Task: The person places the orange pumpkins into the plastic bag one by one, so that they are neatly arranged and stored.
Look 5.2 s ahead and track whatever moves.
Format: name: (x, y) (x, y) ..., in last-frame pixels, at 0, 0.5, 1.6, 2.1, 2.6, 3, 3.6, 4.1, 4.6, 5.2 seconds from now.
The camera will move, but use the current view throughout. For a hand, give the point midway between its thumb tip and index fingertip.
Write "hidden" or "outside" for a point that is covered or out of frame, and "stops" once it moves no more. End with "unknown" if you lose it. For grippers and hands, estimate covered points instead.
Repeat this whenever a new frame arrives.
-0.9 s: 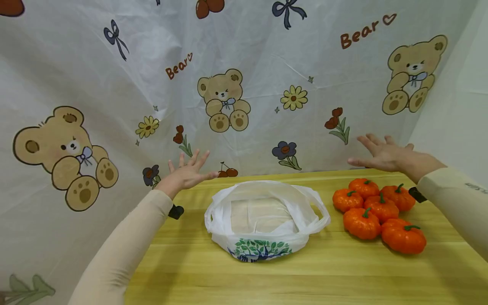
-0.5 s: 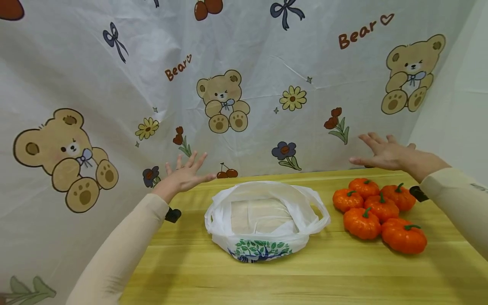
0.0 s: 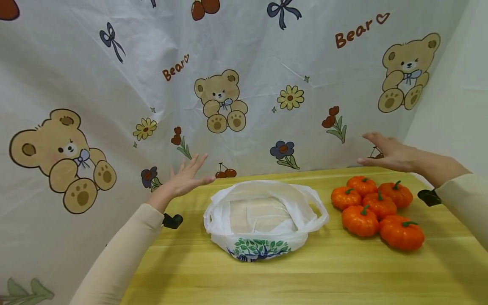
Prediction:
small orange pumpkin: (402, 233) (402, 233) (402, 233) (402, 233) (402, 233) (402, 233) (402, 236) (402, 237) (401, 230) (373, 206)
left hand: (212, 165) (210, 172) (212, 191) (216, 199) (218, 205) stops
right hand: (366, 148) (371, 156) (389, 188) (391, 201) (396, 210) (400, 218) (404, 231) (403, 233) (402, 223) (374, 199)

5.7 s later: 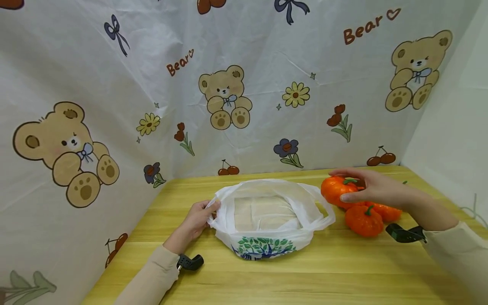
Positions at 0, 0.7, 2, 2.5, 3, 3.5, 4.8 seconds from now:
small orange pumpkin: (342, 191) (298, 183) (247, 202) (243, 203) stops
right hand: (340, 186) (296, 179) (245, 199) (242, 200) (241, 200) (244, 198) (291, 208)

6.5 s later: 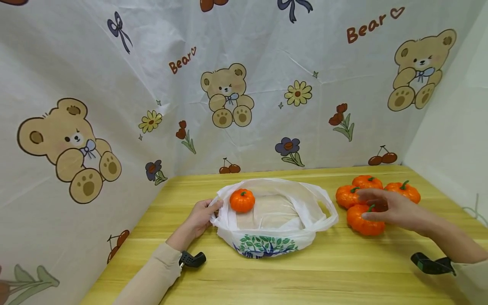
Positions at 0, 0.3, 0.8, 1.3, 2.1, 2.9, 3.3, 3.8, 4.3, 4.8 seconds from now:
small orange pumpkin: (365, 220) (363, 222) (362, 222) (363, 216) (338, 199) (294, 195) (278, 193) (269, 197) stops
right hand: (364, 207) (361, 213) (360, 222) (362, 214) (337, 198) (294, 194) (278, 191) (268, 197) (264, 199) (264, 197)

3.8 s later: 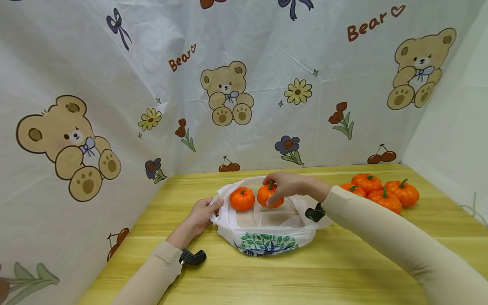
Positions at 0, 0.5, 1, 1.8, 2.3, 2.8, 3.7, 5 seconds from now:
right hand: (269, 195) (264, 197) (264, 195) (268, 192) (283, 198) (299, 207) (343, 191) (407, 180)

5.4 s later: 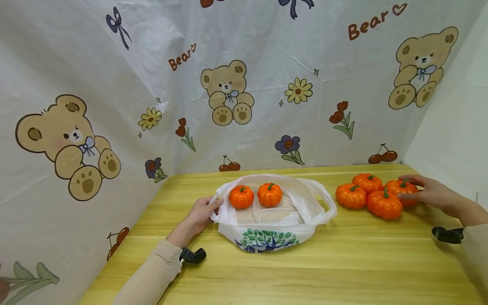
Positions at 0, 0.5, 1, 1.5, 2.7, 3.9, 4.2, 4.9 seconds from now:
small orange pumpkin: (402, 192) (404, 190) (403, 173) (360, 172) (298, 187) (284, 196) (283, 196) (288, 200)
right hand: (404, 187) (407, 186) (405, 168) (362, 169) (299, 185) (286, 195) (285, 195) (291, 199)

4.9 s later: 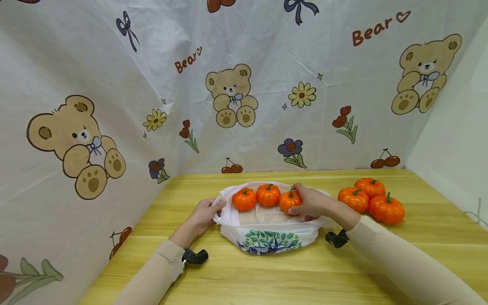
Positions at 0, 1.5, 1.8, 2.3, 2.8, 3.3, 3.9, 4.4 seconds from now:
right hand: (293, 201) (327, 188) (340, 191) (367, 186) (389, 191) (390, 202) (393, 207) (390, 197)

